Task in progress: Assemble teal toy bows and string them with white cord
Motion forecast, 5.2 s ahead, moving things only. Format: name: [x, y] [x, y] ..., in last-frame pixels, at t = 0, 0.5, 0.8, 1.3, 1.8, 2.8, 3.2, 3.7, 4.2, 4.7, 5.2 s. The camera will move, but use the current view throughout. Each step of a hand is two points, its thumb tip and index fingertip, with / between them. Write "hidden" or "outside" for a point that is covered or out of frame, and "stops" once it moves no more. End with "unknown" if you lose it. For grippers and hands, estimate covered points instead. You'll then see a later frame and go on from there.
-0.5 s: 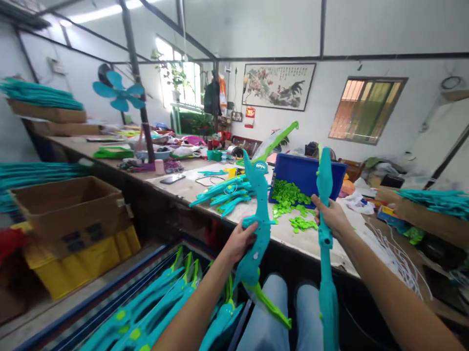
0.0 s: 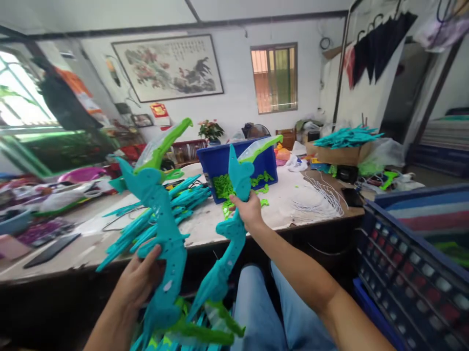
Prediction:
teal toy bow with green tips: [169, 239] [237, 276] [267, 283] [274, 281] [279, 278] [275, 275] [276, 278] [278, 277] [276, 275] [282, 279] [281, 278]
teal toy bow with green tips: [234, 229] [282, 329] [289, 331] stops
small green plastic cap: hidden hidden hidden hidden [269, 223] [276, 275] [276, 279] [279, 276] hidden hidden hidden
small green plastic cap: hidden hidden hidden hidden hidden hidden hidden hidden [265, 212] [276, 220] [278, 272]
left hand: [167, 244]/[167, 241] [235, 268]/[232, 262] [268, 271]/[267, 263] [271, 268]/[267, 259] [274, 266]/[273, 258] [275, 263]/[276, 265] [274, 264]/[275, 267] [274, 266]/[272, 260] [275, 275]/[276, 268] [277, 265]/[277, 271] [277, 265]/[280, 271]
right hand: [227, 193]/[237, 195] [295, 278]/[296, 290] [305, 319]/[315, 338] [248, 216]/[249, 214] [268, 223]/[265, 221] [274, 276]/[269, 259] [275, 281]/[268, 261] [263, 225]/[260, 226] [266, 211]/[263, 213] [272, 221]/[276, 219] [279, 279]/[276, 274]

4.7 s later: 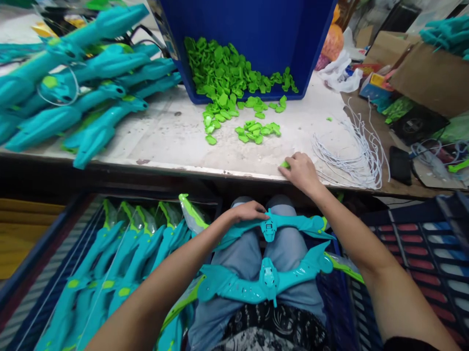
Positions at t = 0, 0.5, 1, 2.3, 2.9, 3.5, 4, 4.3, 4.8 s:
teal toy bow with green tips: [269, 225] [269, 225] [268, 224] [265, 218] [264, 218] [258, 220] stops
teal toy bow with green tips: [269, 279] [269, 279] [269, 279] [269, 279] [269, 279] [269, 279] [269, 267] [267, 270] [268, 272]
small green plastic cap: [285, 165] [269, 225] [268, 230] hidden hidden hidden hidden hidden hidden
small green plastic cap: hidden hidden hidden hidden hidden hidden [281, 165] [280, 164] [283, 197]
left hand: [269, 218]/[267, 219] [270, 218]/[269, 219] [273, 225]/[265, 222] [209, 219]/[207, 216] [206, 235]/[204, 227] [206, 227]/[204, 225] [270, 291]/[268, 248] [268, 285]/[268, 266] [270, 267]/[265, 268]
right hand: [281, 166]/[285, 163] [269, 234]/[266, 227] [266, 233]/[269, 212] [209, 202]/[221, 209] [202, 216]/[211, 212] [244, 139]/[247, 138] [284, 169]/[290, 174] [287, 172]/[279, 172] [282, 208]/[279, 199]

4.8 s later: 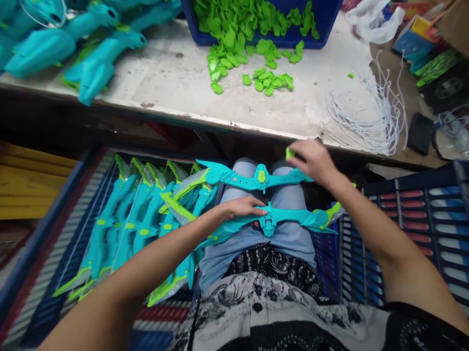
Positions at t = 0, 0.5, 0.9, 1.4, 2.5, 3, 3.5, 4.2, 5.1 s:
teal toy bow with green tips: [268, 219] [268, 220] [267, 218] [268, 218] [267, 215] [269, 214] [268, 215] [267, 216] [248, 216]
small green plastic cap: [289, 153] [268, 225] [268, 224] hidden hidden hidden hidden hidden hidden
small green plastic cap: hidden hidden hidden hidden [307, 113] [302, 120] [269, 215] [267, 219] [248, 214]
left hand: [271, 214]/[266, 218] [270, 220]/[267, 218] [270, 229]/[266, 219] [263, 235]/[277, 218] [270, 213]/[269, 197] [271, 208]/[272, 200] [273, 209]/[270, 211] [273, 214]/[272, 211] [262, 188]/[260, 171]
right hand: [287, 162]/[285, 156] [266, 228]/[265, 220] [265, 233]/[268, 209] [268, 96]/[271, 93] [309, 117]/[306, 108] [299, 123]/[298, 120] [270, 223]/[266, 218] [267, 221]/[268, 205] [337, 150]/[338, 144]

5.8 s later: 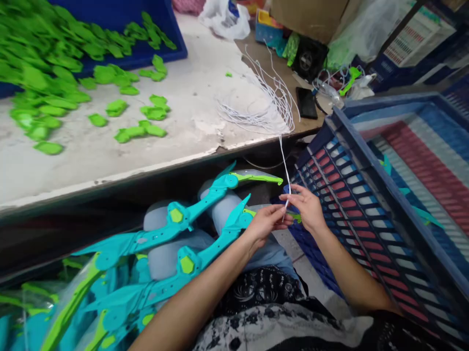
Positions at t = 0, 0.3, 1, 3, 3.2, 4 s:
white cord: [284, 166] [291, 176] [293, 171] hidden [224, 281] [224, 281]
white cord: hidden hidden [289, 150] [288, 156] [283, 158] [289, 147]
left hand: [291, 207]/[289, 209] [292, 214]/[287, 219] [293, 224]/[295, 224] unknown
right hand: [287, 195]/[288, 188] [300, 205]/[300, 204] [308, 216]/[307, 219] [306, 223]/[308, 229] [310, 217]/[310, 224] [285, 176]/[284, 181]

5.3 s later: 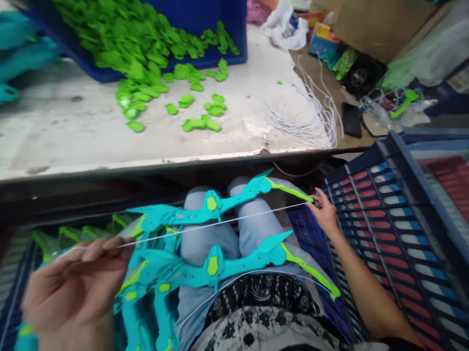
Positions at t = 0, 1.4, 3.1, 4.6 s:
teal toy bow with green tips: [213, 206] [205, 206] [204, 203] [169, 234]
small green plastic cap: [212, 204] hidden hidden [160, 226]
white cord: [216, 223] [194, 226] [186, 241] [221, 218]
left hand: [85, 245]/[93, 268] [18, 248]/[38, 246] [79, 264]/[60, 256] outside/[9, 273]
right hand: [308, 201]/[314, 187] [196, 213]/[188, 206] [64, 242]/[69, 241] [11, 270]/outside

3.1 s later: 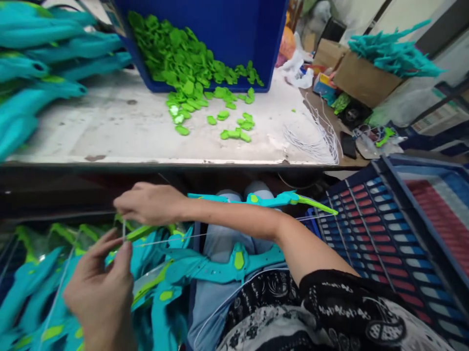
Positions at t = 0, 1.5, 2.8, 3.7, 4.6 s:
teal toy bow with green tips: [231, 202] [238, 210] [246, 201] stops
small green plastic cap: hidden [231, 204] [245, 198] stops
small green plastic cap: [239, 259] [239, 259] [239, 259] [249, 249] hidden
white cord: [238, 290] [238, 290] [238, 290] [243, 287] [244, 300]
white cord: [220, 232] [255, 212] [268, 223] [252, 226] [252, 226]
left hand: [136, 243]/[125, 234] [77, 241]/[89, 243] [124, 255]/[125, 243] [188, 345]/[194, 346] [165, 300]/[182, 273]
right hand: [117, 224]/[121, 224] [90, 240]/[55, 245] [150, 221]/[152, 225] [160, 272]/[144, 264] [156, 277]/[151, 265]

